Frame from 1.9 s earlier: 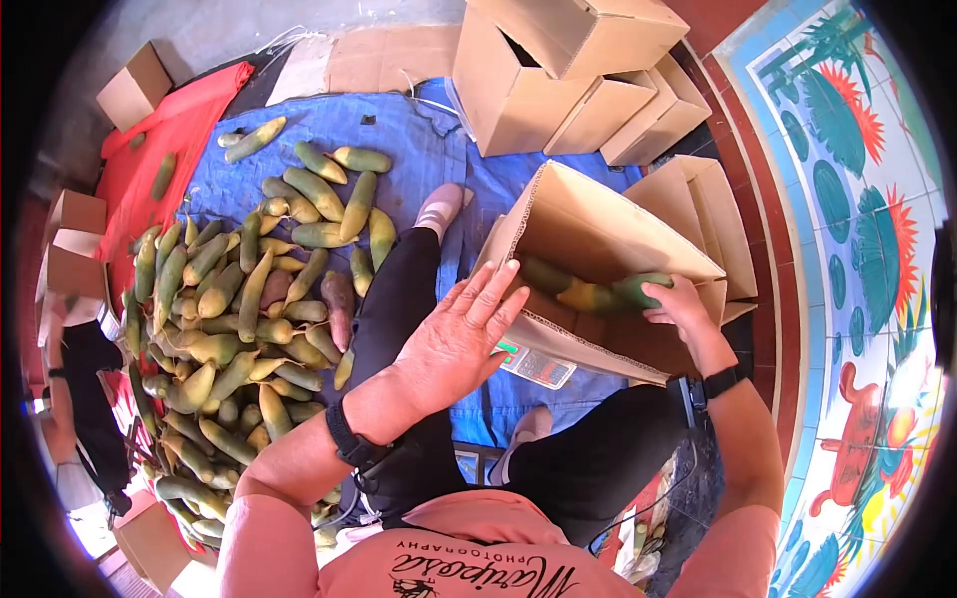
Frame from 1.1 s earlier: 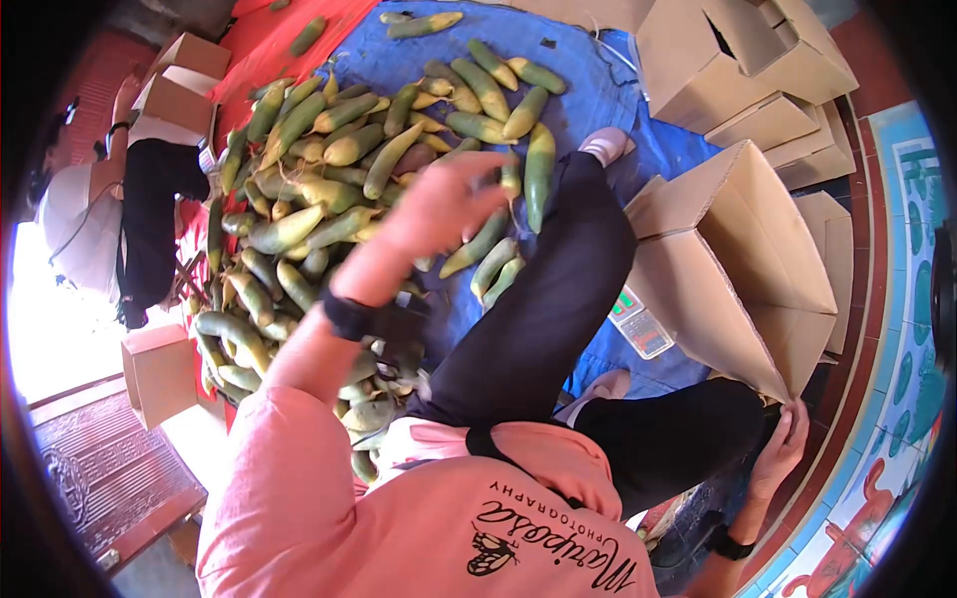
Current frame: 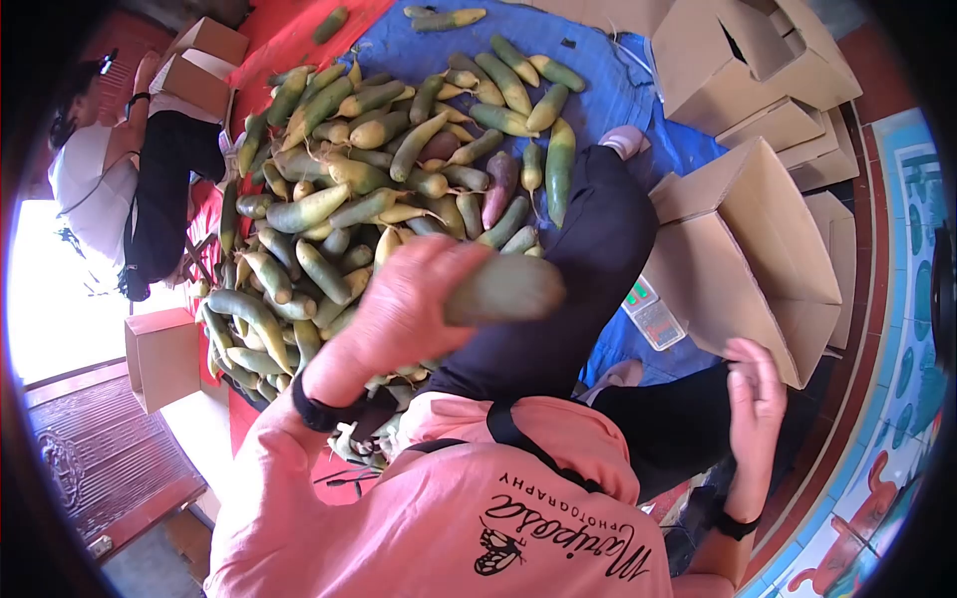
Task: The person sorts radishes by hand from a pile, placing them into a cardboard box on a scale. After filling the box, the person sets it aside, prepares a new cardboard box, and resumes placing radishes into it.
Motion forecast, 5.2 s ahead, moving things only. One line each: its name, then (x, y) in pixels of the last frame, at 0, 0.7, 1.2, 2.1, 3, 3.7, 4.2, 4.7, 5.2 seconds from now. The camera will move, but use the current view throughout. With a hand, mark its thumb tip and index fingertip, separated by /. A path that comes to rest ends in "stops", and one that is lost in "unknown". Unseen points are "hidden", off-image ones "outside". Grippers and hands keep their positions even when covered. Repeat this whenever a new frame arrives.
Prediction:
stout green radish: (493, 289) (813, 301) hidden hidden hidden hidden hidden hidden hidden
long curved green radish: hidden (423, 342) (423, 342) (426, 364) (640, 363) (824, 279) (754, 271) (758, 277) (758, 277)
plump green and yellow radish: hidden (391, 253) (394, 268) (394, 268) hidden hidden hidden (437, 283) (445, 244)
left hand: (465, 331)/(483, 258) (419, 300)/(416, 281) (383, 390)/(380, 361) (407, 362)/(404, 346) (532, 355)/(534, 301) (661, 230)/(661, 243) (569, 188)/(579, 204) (441, 289)/(418, 261) (446, 247)/(424, 223)
right hand: (736, 376)/(739, 342) (831, 312)/(824, 311) (789, 308)/(786, 300) (796, 371)/(796, 361) (701, 402)/(749, 348) (811, 355)/(840, 333) (789, 302)/(787, 292) (825, 344)/(827, 334) (797, 360)/(803, 340)

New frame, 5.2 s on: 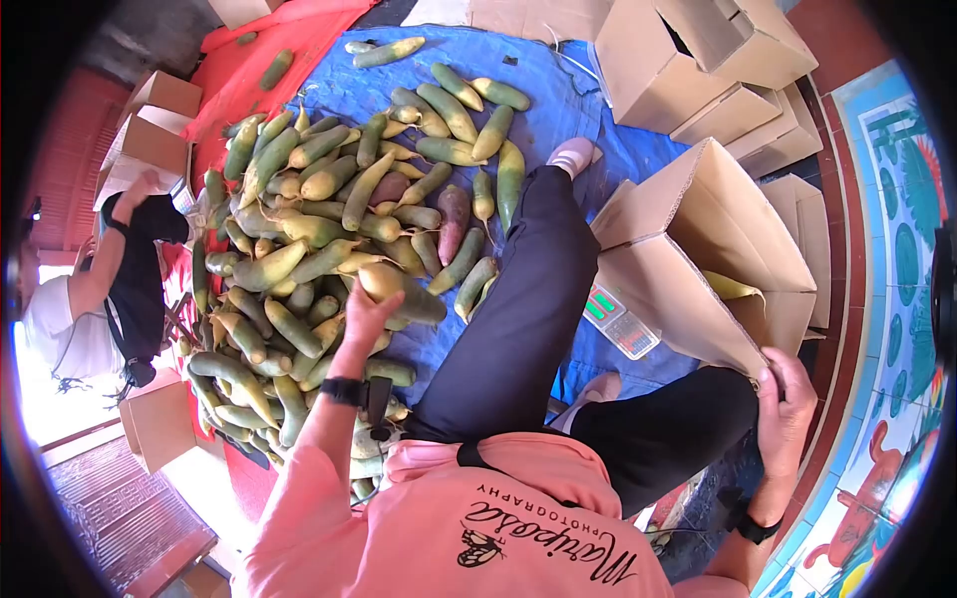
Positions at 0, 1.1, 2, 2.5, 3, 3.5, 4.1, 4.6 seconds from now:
plump green and yellow radish: (401, 293) (756, 263) hidden hidden hidden hidden (719, 259) (719, 259)
long tapered green radish: hidden hidden (314, 426) (314, 426) (325, 390) (349, 304) (672, 408) (789, 290)
left hand: (401, 296)/(378, 273) (582, 290)/(590, 286) (324, 357)/(324, 356) (366, 426)/(361, 405) (340, 411)/(336, 394) (287, 307)/(291, 286) (528, 357)/(540, 285) (590, 278)/(597, 270)
right hand: (764, 373)/(769, 352) (776, 280)/(786, 263) (771, 394)/(773, 385) (737, 390)/(740, 380) (735, 390)/(739, 379) (732, 398)/(734, 386) (690, 425)/(667, 397) (810, 328)/(810, 318)

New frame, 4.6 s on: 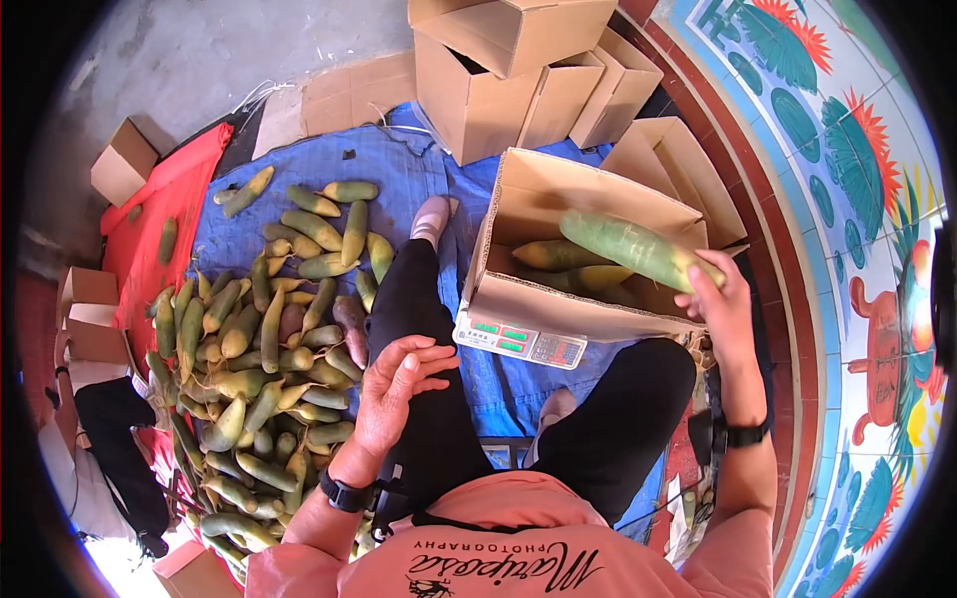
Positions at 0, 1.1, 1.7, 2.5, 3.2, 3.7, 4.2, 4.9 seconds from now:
long tapered green radish: (640, 250) (559, 269) stops
thick green radish with yellow tip: (222, 493) (222, 493) (222, 493) (222, 493) (222, 493) (222, 493) (227, 480) (319, 454)
slender dark green radish: (266, 471) (266, 471) (266, 471) (259, 466) (346, 489) (339, 477) stops
left hand: (413, 355)/(431, 339) (337, 488)/(333, 489) (362, 533)/(358, 522) (290, 474)/(257, 475) (333, 512)/(323, 484) (272, 491)/(244, 480) (249, 473)/(230, 482) (259, 505)/(302, 437)
right hand: (691, 269)/(692, 256) (670, 365)/(673, 352) (666, 361)/(669, 346) (668, 362)/(671, 346) (668, 360)/(670, 345) (668, 361)/(670, 345) (667, 364)/(669, 347) (598, 433)/(610, 396)

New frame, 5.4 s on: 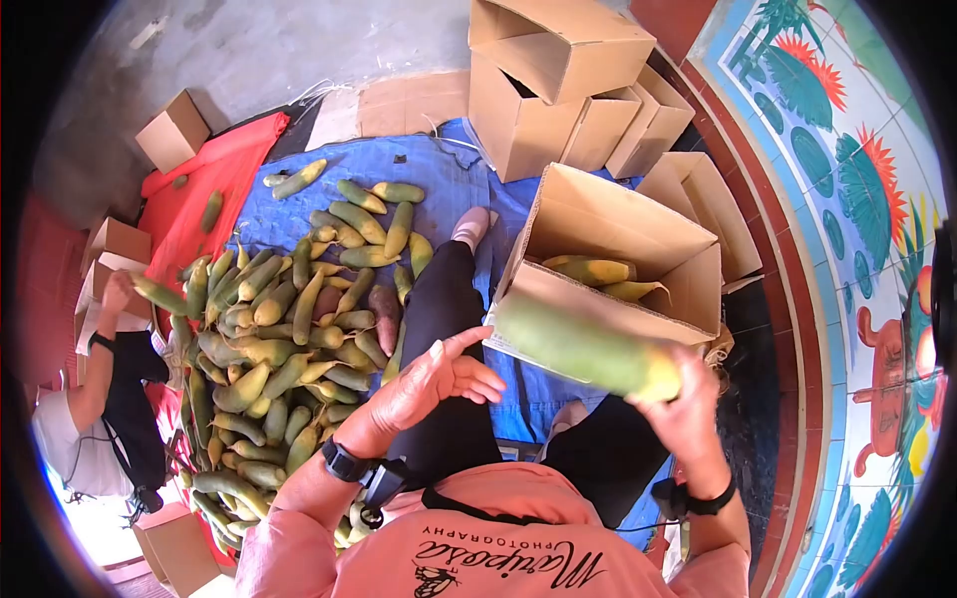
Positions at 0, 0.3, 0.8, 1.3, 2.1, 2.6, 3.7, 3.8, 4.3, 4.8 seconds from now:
thick green radish with yellow tip: (583, 347) (651, 254) (579, 254) stops
slender dark green radish: (347, 457) (347, 457) (347, 457) (347, 457) (347, 457) (350, 457) (534, 414) (548, 403) (649, 267) (616, 256)
left hand: (440, 342)/(493, 339) (445, 328)/(477, 330) (446, 330)/(477, 333) (339, 367)/(360, 368) (347, 494)/(328, 482) (344, 469)/(335, 457) (491, 429)/(497, 404) (502, 418)/(511, 386) (450, 341)/(470, 343) (425, 349)/(446, 353)
right hand: (629, 392)/(662, 351) (680, 290)/(703, 269) (672, 273)/(672, 264) (677, 373)/(678, 366) (658, 373)/(660, 367) (658, 374)/(659, 368) (610, 417)/(591, 392) (632, 394)/(612, 378) (694, 265)/(686, 269) (700, 333)/(699, 329)

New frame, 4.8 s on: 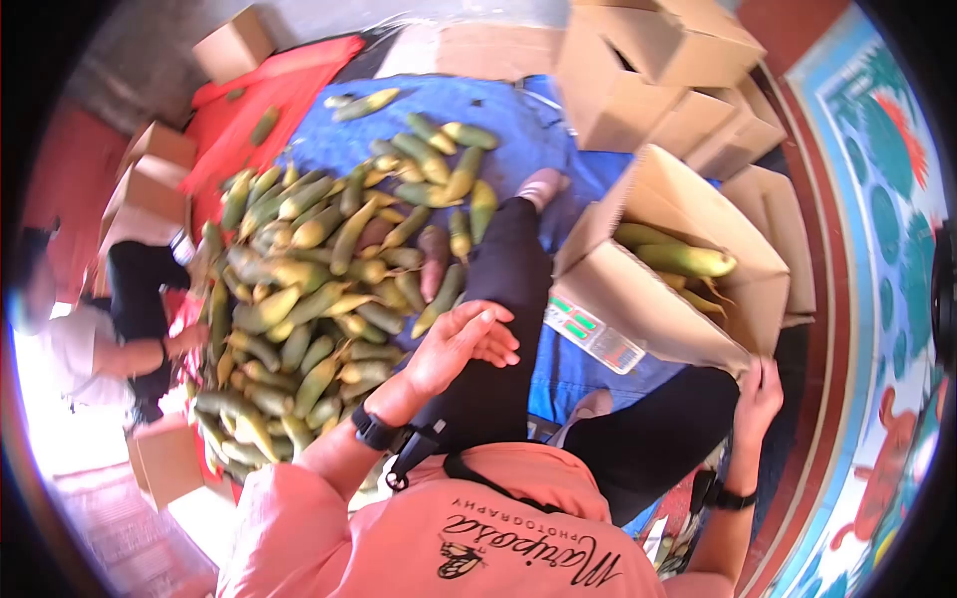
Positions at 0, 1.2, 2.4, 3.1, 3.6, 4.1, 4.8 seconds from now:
pale green and yellow radish: (316, 384) (328, 379) (645, 358) (694, 275) (676, 259) stops
left hand: (487, 312)/(507, 320) (325, 398)/(313, 378) (566, 365)/(598, 314) (556, 341)/(555, 289) (553, 338)/(550, 291) (542, 335)/(544, 294) (544, 336)/(548, 299)
right hand: (754, 363)/(754, 358) (722, 388)/(722, 384) (682, 423)/(706, 417) (749, 290)/(743, 303) (723, 295)/(716, 295) (744, 393)/(743, 386) (728, 395)/(728, 392)

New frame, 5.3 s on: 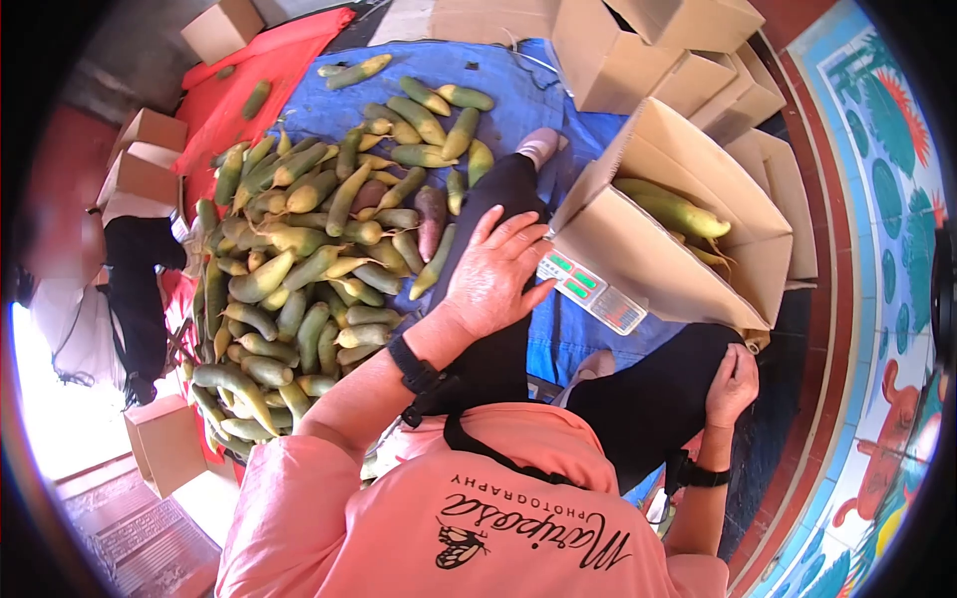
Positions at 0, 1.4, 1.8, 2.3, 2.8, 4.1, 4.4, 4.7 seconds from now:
slim curved green radish: (434, 263) (434, 263) (434, 263) (434, 263) (446, 262) (688, 377) (767, 263) (704, 228)
left hand: (547, 283)/(549, 246) (372, 292)/(363, 291) (393, 276)/(396, 285) (430, 302)/(411, 291) (438, 303)/(419, 297) (635, 321)/(613, 349) (562, 254)/(568, 274) (552, 247)/(565, 265)
right hand: (734, 349)/(734, 346) (728, 344)/(727, 342) (728, 346)/(727, 344) (730, 350)/(729, 348) (731, 346)/(731, 344) (677, 412)/(720, 365) (764, 312)/(795, 292) (725, 260)/(741, 236)

